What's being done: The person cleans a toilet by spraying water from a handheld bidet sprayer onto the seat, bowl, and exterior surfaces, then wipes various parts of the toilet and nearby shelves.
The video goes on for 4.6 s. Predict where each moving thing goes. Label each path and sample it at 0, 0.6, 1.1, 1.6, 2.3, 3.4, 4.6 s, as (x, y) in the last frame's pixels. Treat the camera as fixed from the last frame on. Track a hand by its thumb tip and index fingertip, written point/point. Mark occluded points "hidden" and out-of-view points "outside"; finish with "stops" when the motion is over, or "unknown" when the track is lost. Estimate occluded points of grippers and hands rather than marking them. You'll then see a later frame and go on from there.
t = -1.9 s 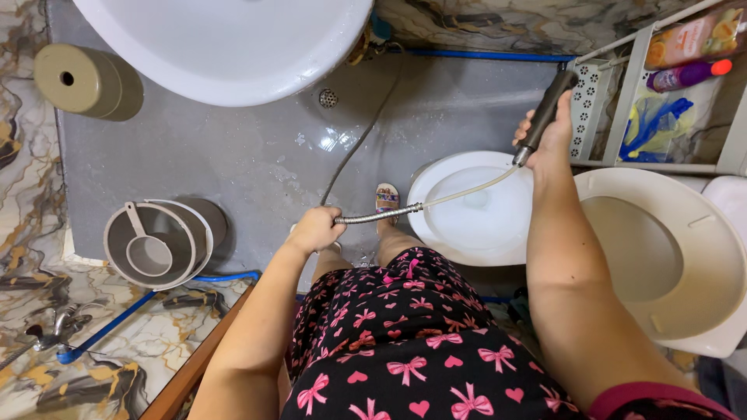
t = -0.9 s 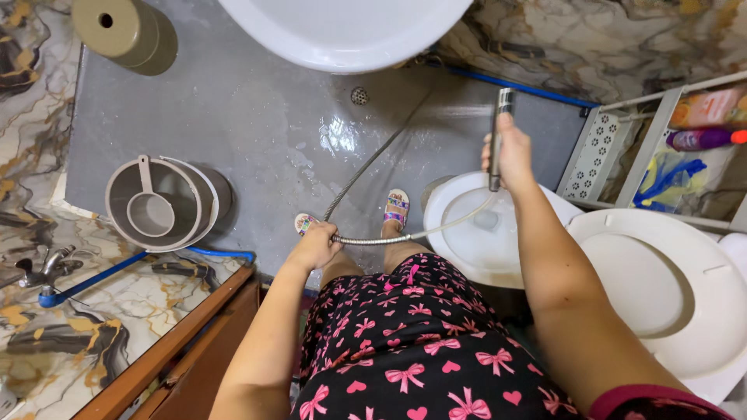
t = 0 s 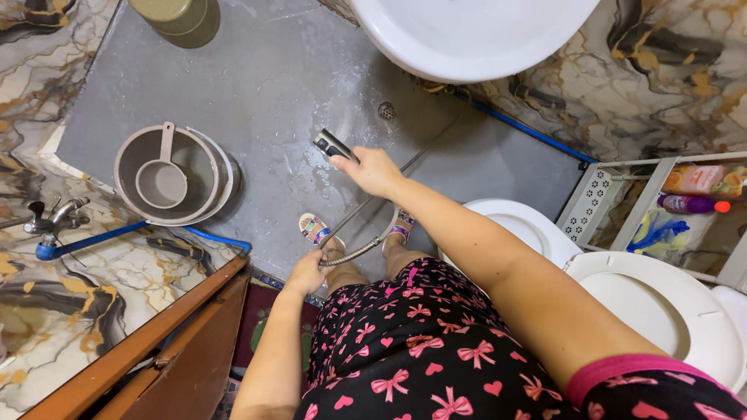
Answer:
handheld bidet sprayer: (341, 152) (328, 117) (430, 144) (625, 167) (715, 209) (627, 206) (554, 202)
flexible metal sprayer hose: (348, 257) (335, 238) (360, 242) (431, 223) (519, 204) (457, 217) (390, 235)
left hand: (333, 266)/(323, 260) (322, 250)/(315, 246) (344, 244)/(339, 234) (417, 223)/(409, 215) (503, 205)/(487, 196) (442, 215)/(431, 210) (368, 228)/(363, 220)
right hand: (332, 161)/(356, 169) (321, 125)/(345, 139) (421, 145)/(430, 167) (620, 162)/(606, 185) outside/(712, 206) (658, 198)/(619, 205) (570, 187)/(546, 202)

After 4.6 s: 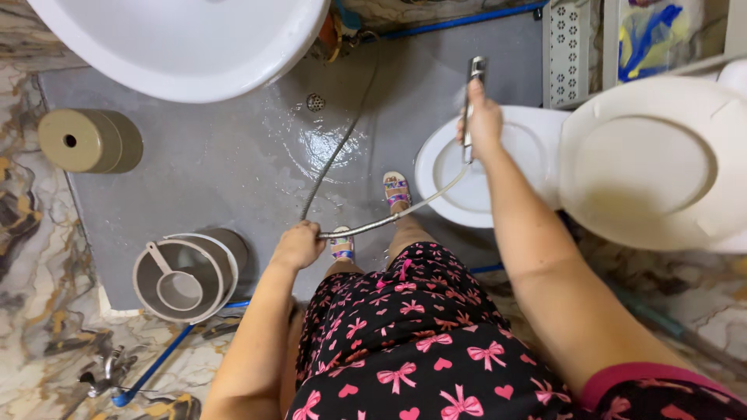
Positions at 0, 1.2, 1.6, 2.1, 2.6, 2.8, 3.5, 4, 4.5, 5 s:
handheld bidet sprayer: (473, 105) (577, 408) (521, 356) (474, 312) (455, 316) (432, 295) (459, 160) (623, 37) (527, 46) outside
flexible metal sprayer hose: (348, 232) (418, 315) (391, 317) (342, 306) (332, 308) (312, 300) (310, 239) (379, 179) (362, 184) (355, 196)
left hand: (322, 240)/(316, 235) (393, 314)/(397, 296) (369, 314)/(368, 300) (323, 302)/(318, 292) (314, 299)/(310, 290) (290, 293)/(287, 284) (288, 254)/(279, 246) (359, 199)/(351, 191) (340, 199)/(328, 199) (336, 216)/(326, 214)
right hand: (476, 81)/(467, 109) outside/(568, 395) (546, 367)/(516, 350) (496, 312)/(465, 308) (476, 313)/(448, 313) (453, 288)/(428, 292) (481, 139)/(447, 160) outside/(619, 36) (547, 9)/(519, 48) outside/(454, 3)

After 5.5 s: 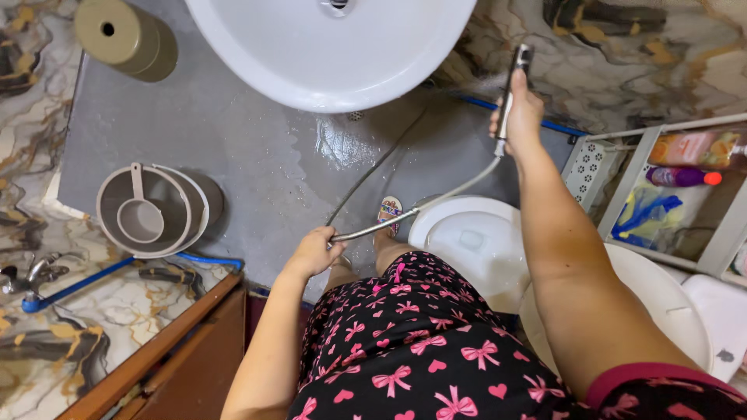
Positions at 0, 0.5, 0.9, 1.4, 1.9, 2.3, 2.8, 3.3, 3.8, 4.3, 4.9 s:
handheld bidet sprayer: (511, 96) (361, 168) (104, 161) outside outside outside outside outside (30, 42) (35, 90) (39, 25)
flexible metal sprayer hose: (360, 233) (337, 277) (307, 228) outside (19, 170) outside outside (61, 14) (54, 46) (48, 75) (45, 30)
olive round plastic stool: (121, 36) (121, 36) (121, 36) (121, 36) (121, 36) (121, 36) (121, 36) (114, 25) (104, 98) (100, 182) (83, 178)
left hand: (344, 245)/(333, 242) (310, 279)/(310, 269) (304, 260)/(298, 249) (87, 245)/(90, 237) (51, 244)/(54, 240) (25, 166)/(30, 164) (59, 64)/(64, 68) (128, 33)/(125, 26) (134, 99)/(114, 99) (123, 162)/(105, 188) (86, 44)/(90, 43)
right hand: (522, 71)/(504, 102) (351, 154)/(360, 176) (69, 151)/(126, 171) outside outside outside outside outside (16, 41)/(41, 52) (33, 92)/(47, 90) (34, 26)/(50, 31)

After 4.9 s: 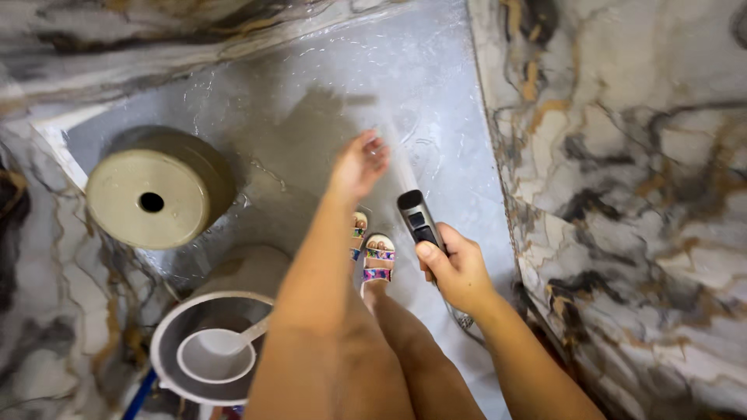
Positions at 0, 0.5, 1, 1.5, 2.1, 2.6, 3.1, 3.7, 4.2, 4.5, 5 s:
handheld bidet sprayer: (424, 233) (536, 322) outside outside outside outside outside outside outside outside outside
flexible metal sprayer hose: (461, 327) outside outside outside outside outside outside outside outside outside outside
left hand: (368, 138)/(371, 136) (447, 236)/(446, 235) (462, 357)/(459, 352) outside outside outside outside outside outside outside outside
right hand: (423, 245)/(427, 255) (533, 344)/(527, 348) outside outside outside outside outside outside outside outside outside

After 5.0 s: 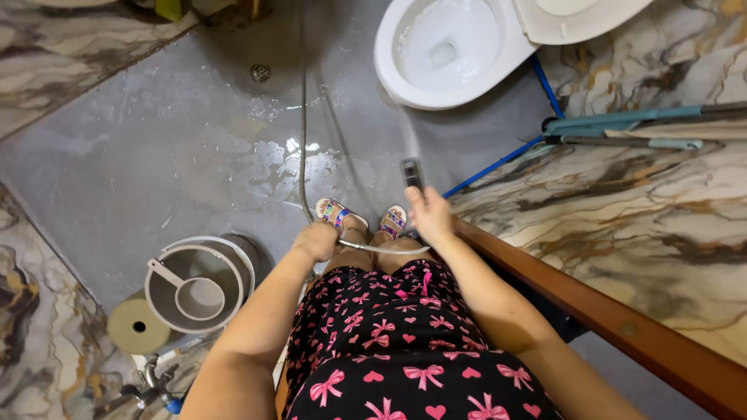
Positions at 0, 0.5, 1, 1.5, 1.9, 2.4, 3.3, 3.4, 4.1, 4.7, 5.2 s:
handheld bidet sprayer: (414, 187) (605, 181) (469, 166) (300, 155) (223, 136) (268, 25) outside outside outside outside outside
flexible metal sprayer hose: (362, 247) (434, 202) (368, 234) (325, 235) (299, 222) (297, 182) (331, 41) (335, 29) (330, 33) (324, 70) (320, 105)
left hand: (337, 247)/(332, 243) (421, 212)/(416, 198) (347, 241)/(341, 233) (312, 247)/(305, 240) (292, 238)/(284, 232) (287, 199)/(280, 191) (319, 56)/(309, 55) (325, 44)/(314, 45) (324, 52)/(311, 53) (317, 85)/(306, 91) (317, 115)/(306, 123)
right hand: (408, 189)/(411, 201) (637, 182)/(593, 180) (488, 148)/(458, 166) (295, 148)/(302, 166) (214, 144)/(241, 153) (255, 21)/(282, 49) outside outside outside outside outside

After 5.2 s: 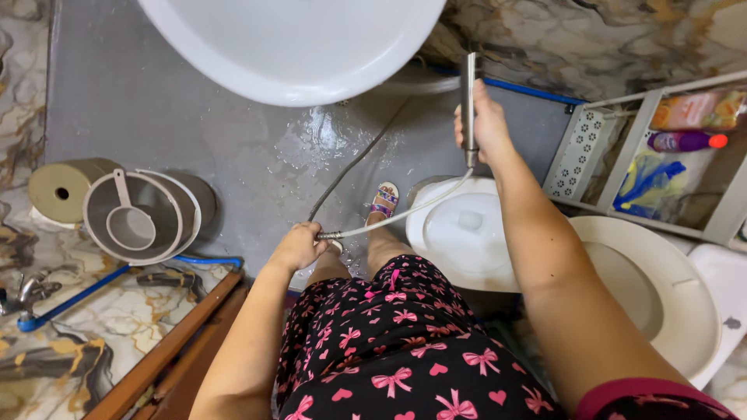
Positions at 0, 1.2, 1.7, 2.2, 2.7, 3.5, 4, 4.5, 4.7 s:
handheld bidet sprayer: (469, 107) (148, 324) (64, 344) (265, 252) (530, 375) outside outside outside outside
flexible metal sprayer hose: (338, 234) (224, 253) (144, 284) (284, 220) (423, 363) outside outside (486, 384) (467, 377)
cream toilet seat and lid: (636, 292) (636, 292) (636, 292) (636, 292) (636, 292) (605, 285) (563, 275) (498, 245) (495, 244)
left hand: (329, 243)/(318, 236) (178, 253)/(187, 250) (112, 268)/(122, 264) (204, 193)/(206, 203) (417, 237)/(419, 241) (649, 356)/(711, 352) (622, 340)/(614, 324) (474, 275)/(481, 244) (464, 272)/(469, 227)
right hand: (486, 79)/(463, 111) (148, 339)/(179, 314) (68, 362)/(104, 330) (254, 265)/(282, 266) (518, 377)/(520, 380) outside outside outside outside/(578, 415)

